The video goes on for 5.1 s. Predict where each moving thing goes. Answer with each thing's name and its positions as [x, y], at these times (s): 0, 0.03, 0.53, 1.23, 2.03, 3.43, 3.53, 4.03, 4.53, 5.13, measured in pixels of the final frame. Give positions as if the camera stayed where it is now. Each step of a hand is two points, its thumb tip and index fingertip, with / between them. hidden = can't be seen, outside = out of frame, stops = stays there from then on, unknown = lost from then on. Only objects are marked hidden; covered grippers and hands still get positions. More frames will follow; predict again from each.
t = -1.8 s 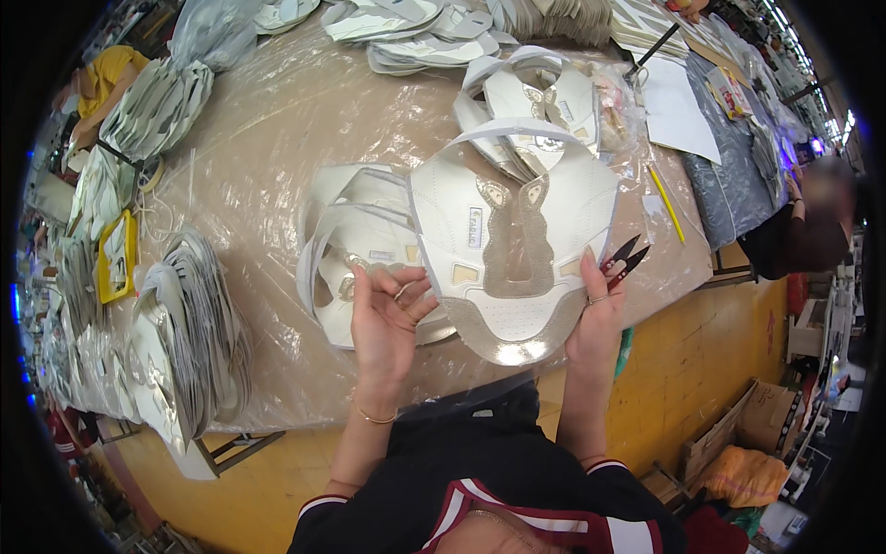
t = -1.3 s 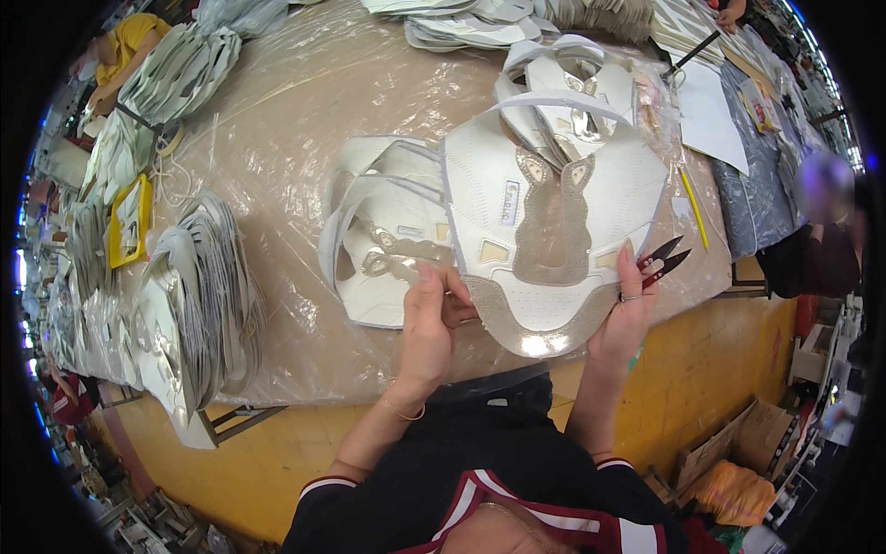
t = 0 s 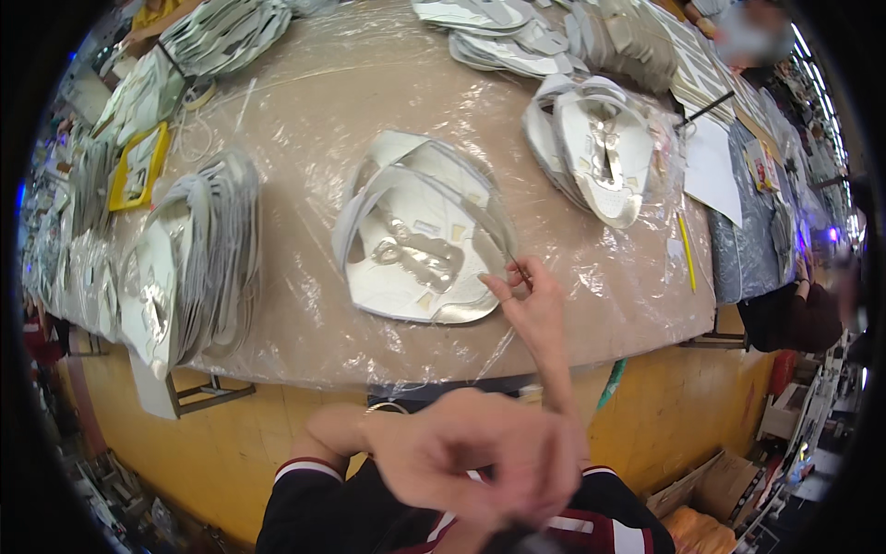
white and gold shoe upper: [419, 252] [419, 252] [408, 259] [429, 247] [401, 341] [418, 347] [418, 345] [419, 338] stops
red-handled thread snips: [521, 281] [520, 279] [513, 281] [559, 285] [536, 352] [527, 329] [527, 328] [524, 325] [526, 323] [544, 325]
left hand: [485, 503]/[510, 503] [525, 500]/[543, 495] outside/[562, 550] outside/[531, 551] [436, 321]/[458, 272] [454, 321]/[466, 283] [457, 323]/[468, 284] [457, 315]/[467, 277] [456, 311]/[472, 277] [452, 319]/[463, 303]
right hand: [496, 277]/[514, 266] [493, 276]/[513, 265] [487, 279]/[487, 270] [533, 283]/[529, 278] [512, 345]/[513, 317] [523, 340]/[527, 315] [522, 339]/[526, 313] [519, 338]/[525, 310] [517, 333]/[526, 309] [536, 335]/[537, 306]

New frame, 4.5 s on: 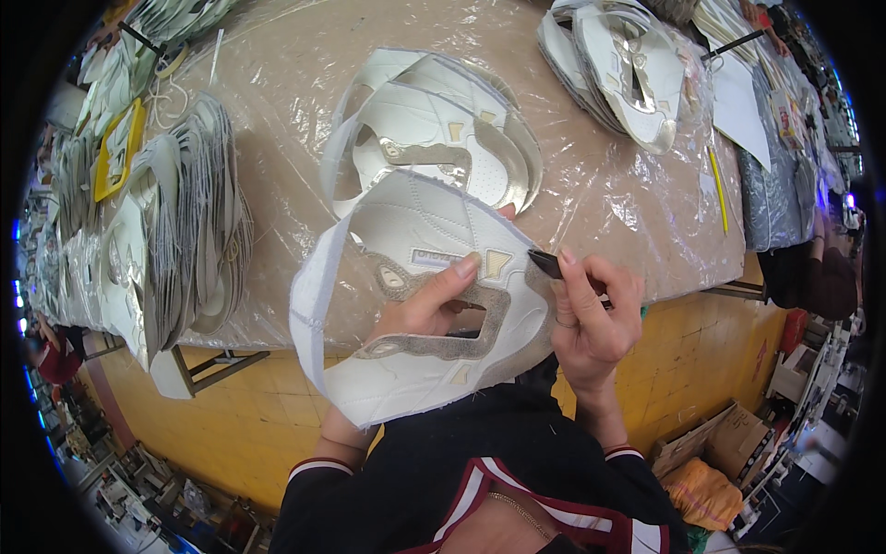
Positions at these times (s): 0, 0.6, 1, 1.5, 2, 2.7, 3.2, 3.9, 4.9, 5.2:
white and gold shoe upper: [426, 302] [430, 299] [430, 301] [428, 303] [427, 302] [435, 321] [440, 312] [446, 318] [449, 319] [455, 314]
red-handled thread snips: [561, 270] [583, 272] [560, 289] [554, 300] [552, 307] [543, 313] [551, 299] [545, 232] [579, 227] [557, 215]
left hand: [477, 258]/[492, 214] [471, 268]/[482, 247] [471, 283]/[472, 257] [467, 293]/[462, 260] [465, 293]/[462, 258] [478, 316]/[483, 287] [486, 303]/[489, 280] [514, 299]/[508, 270] [525, 312]/[514, 262] [533, 313]/[518, 254]
right hand: [549, 282]/[562, 252] [574, 285]/[573, 248] [564, 308]/[547, 276] [556, 313]/[541, 286] [555, 319]/[534, 290] [551, 322]/[527, 287] [552, 305]/[542, 274] [542, 250]/[540, 206] [571, 237]/[571, 202] [560, 221]/[548, 192]

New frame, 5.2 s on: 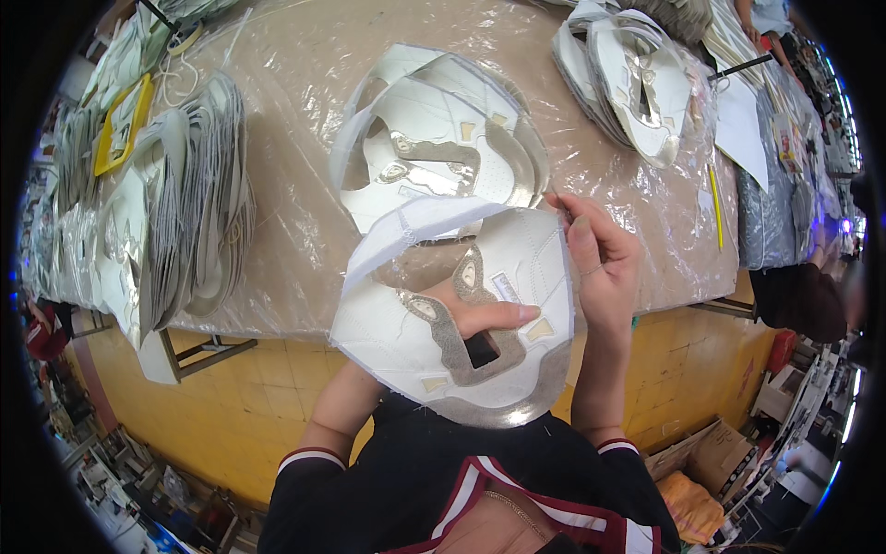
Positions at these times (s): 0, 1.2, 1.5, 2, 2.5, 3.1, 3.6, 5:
white and gold shoe upper: [457, 310] [422, 291] [447, 282] [504, 239] [502, 242] [498, 243] [497, 235] [482, 233]
red-handled thread snips: [563, 219] [567, 246] [557, 265] [597, 243] [550, 225] [531, 210] [553, 222] [518, 229]
left hand: [534, 313]/[521, 254] [433, 265]/[405, 224] [433, 258]/[431, 223] [472, 221]/[471, 194] [503, 204]/[501, 197] [501, 197]/[497, 193] [492, 243]/[480, 221] [448, 187]/[443, 177]
right hand: [566, 224]/[555, 196] [530, 250]/[539, 235] [529, 263]/[543, 263] [575, 239]/[585, 209] [548, 241]/[556, 211] [536, 225]/[535, 203] [548, 241]/[557, 212] [518, 244]/[523, 219]

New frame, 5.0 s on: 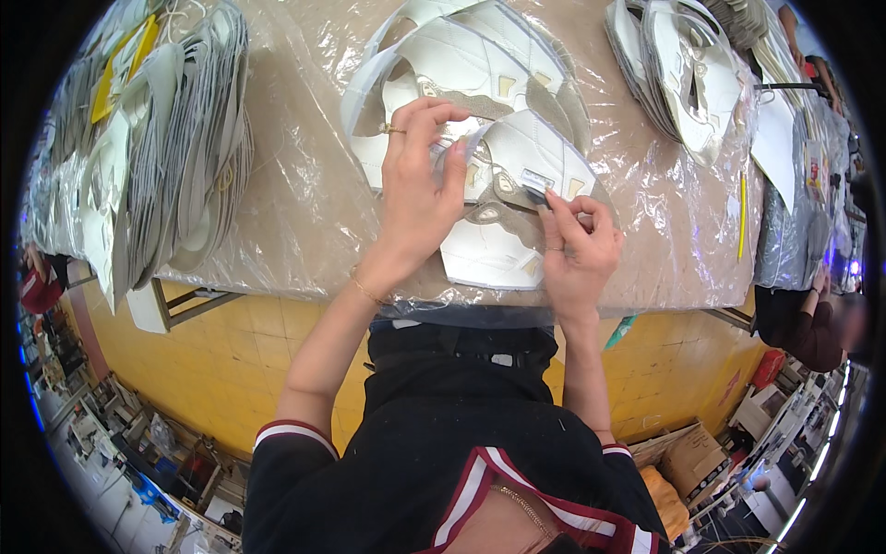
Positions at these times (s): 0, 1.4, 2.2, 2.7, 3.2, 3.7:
white and gold shoe upper: [509, 202] [517, 211] [569, 176] [564, 155] [469, 110] [447, 112]
red-handled thread snips: [545, 202] [631, 213] [711, 257] [707, 255] [644, 229] [580, 237]
left hand: [477, 145]/[473, 133] [458, 162]/[476, 120] [315, 197]/[471, 151] [546, 272]/[550, 239] [494, 182]/[506, 164] [509, 212]/[518, 205]
right hand: [542, 218]/[552, 192] [606, 194]/[635, 183] [689, 235]/[686, 230] [688, 233]/[678, 225] [632, 239]/[655, 205] [562, 249]/[590, 215]

